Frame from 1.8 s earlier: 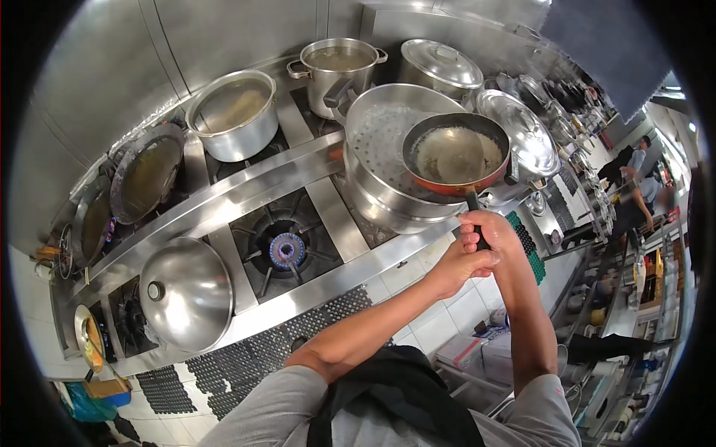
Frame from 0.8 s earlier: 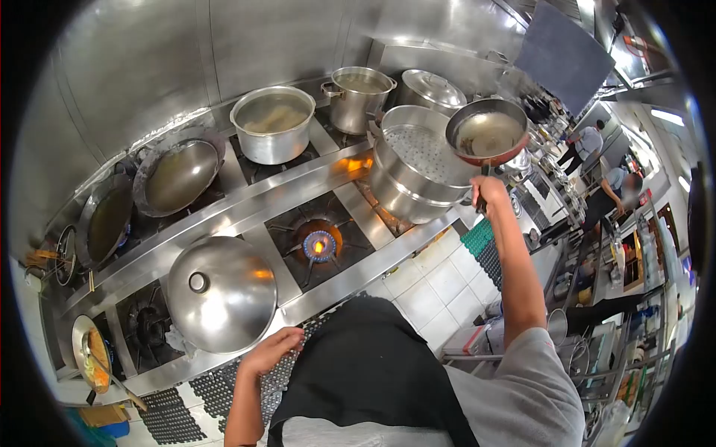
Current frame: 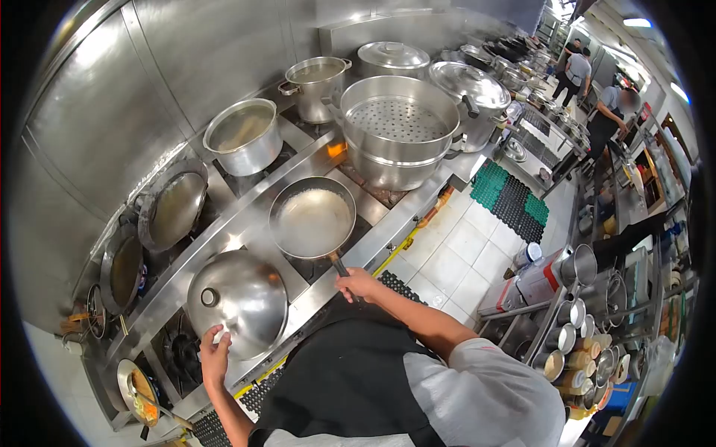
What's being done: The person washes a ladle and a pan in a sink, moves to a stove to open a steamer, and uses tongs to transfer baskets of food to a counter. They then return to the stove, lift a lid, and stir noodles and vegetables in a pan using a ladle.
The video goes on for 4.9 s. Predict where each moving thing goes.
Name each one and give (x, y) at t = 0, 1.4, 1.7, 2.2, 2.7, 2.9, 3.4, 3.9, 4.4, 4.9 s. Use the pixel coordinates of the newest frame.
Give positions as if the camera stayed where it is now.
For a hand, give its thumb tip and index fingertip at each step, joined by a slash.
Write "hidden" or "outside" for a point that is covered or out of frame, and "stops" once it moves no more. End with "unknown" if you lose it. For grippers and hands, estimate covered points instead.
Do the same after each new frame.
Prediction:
domed steel lid: (237, 303) (254, 240) (378, 113) (429, 97) (422, 102) (424, 101) (460, 103) (420, 88) (385, 109) (385, 109)
perforated steel steamer tier: (399, 121) (399, 121) (399, 121) (399, 121) (399, 121) (399, 121) (399, 121) (405, 129) (381, 143) (381, 143)
left hand: (227, 335)/(221, 328) (214, 188)/(212, 169) (373, 37)/(371, 32) (424, 59)/(423, 54) (416, 64)/(413, 61) (417, 65)/(415, 61) (487, 102)/(485, 92) (472, 97)/(473, 91) (491, 117)/(494, 103) (423, 312)/(413, 311)
right hand: (336, 284)/(340, 283) (470, 296)/(470, 303) (484, 266)/(482, 271) (494, 327)/(489, 332) (498, 311)/(494, 315) (501, 304)/(497, 308) (491, 320)/(486, 325) (495, 318)/(490, 322) (499, 321)/(495, 325) (435, 272)/(435, 274)

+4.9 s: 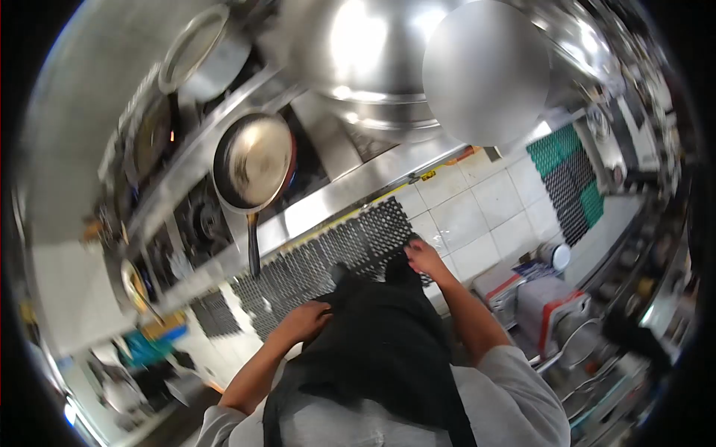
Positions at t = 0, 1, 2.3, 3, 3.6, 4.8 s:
left hand: (332, 317)/(329, 306) (305, 354)/(308, 350) (303, 351)/(308, 349) (304, 351)/(308, 348) (300, 354)/(303, 350) (266, 385)/(271, 382)
right hand: (405, 251)/(408, 250) (386, 197)/(386, 199) (372, 208)/(372, 206) (369, 209)/(371, 209) (346, 241)/(361, 232) (289, 243)/(301, 240)

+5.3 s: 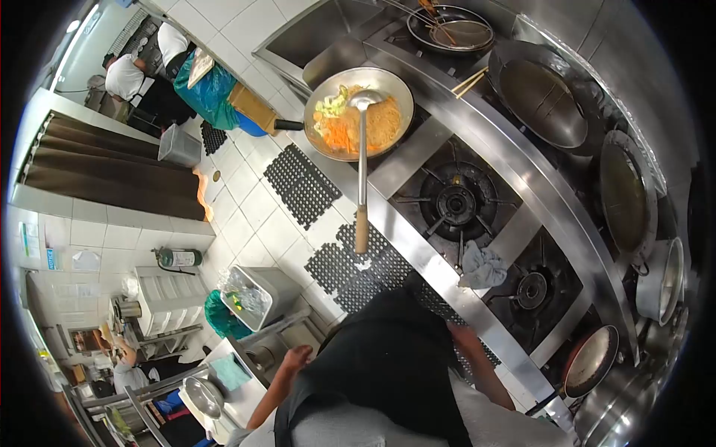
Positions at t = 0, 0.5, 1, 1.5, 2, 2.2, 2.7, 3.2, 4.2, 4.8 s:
steel wok pan of noodles and vegetables: (358, 114) (358, 114) (358, 114) (358, 114) (358, 114) (358, 114) (358, 112) (359, 115) (379, 261) (441, 417)
long ladle with wooden handle: (362, 159) (369, 157) (388, 132) (379, 142) (376, 140) (375, 144) (356, 124) (371, 154) (332, 336) (341, 444)
left hand: (312, 349)/(311, 346) (302, 253)/(304, 254) (269, 206)/(271, 210) (258, 202)/(261, 207) (265, 161)/(276, 177) (281, 119)/(290, 139) (291, 124)/(296, 132) (297, 136)/(295, 142) (289, 270)/(288, 270) (355, 400)/(356, 398)
right hand: (449, 325)/(449, 336) (362, 204)/(374, 194) (415, 184)/(426, 156) (375, 191)/(390, 185) (369, 186)/(378, 189) (363, 175)/(362, 178) (338, 170)/(347, 172) (377, 208)/(389, 188) (301, 369)/(298, 358) (306, 443)/(309, 432)

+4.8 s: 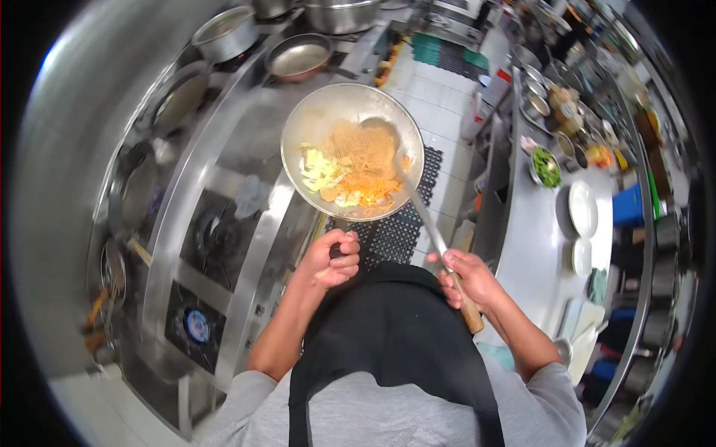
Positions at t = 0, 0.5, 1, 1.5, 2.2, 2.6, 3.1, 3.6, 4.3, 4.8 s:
steel wok pan of noodles and vegetables: (352, 152) (431, 148) (457, 153) (503, 128) (529, 142) (538, 166) (540, 181) (544, 195) (545, 207) (539, 194)
long ladle with wooden handle: (425, 217) (464, 226) (461, 222) (535, 200) (554, 207) (543, 233) (533, 240) (551, 247) (597, 306) (544, 307)
large white plate: (583, 209) (583, 209) (583, 209) (583, 209) (568, 215) (557, 251) (563, 259) stops
left hand: (345, 240)/(342, 241) (380, 192)/(380, 191) (396, 171)/(398, 173) (488, 152)/(489, 155) (509, 155)/(508, 158) (512, 160)/(513, 164) (510, 165)/(510, 169) (506, 186)/(503, 184) (516, 220)/(517, 222) (519, 214)/(518, 217)
right hand: (447, 252)/(432, 258) (475, 253)/(447, 253) (474, 246)/(433, 245) (570, 227)/(559, 228) (556, 237)/(555, 233) (536, 270)/(532, 268) (537, 273)/(523, 267) (548, 280)/(539, 264) (592, 343)/(584, 326) (522, 329)/(537, 323)

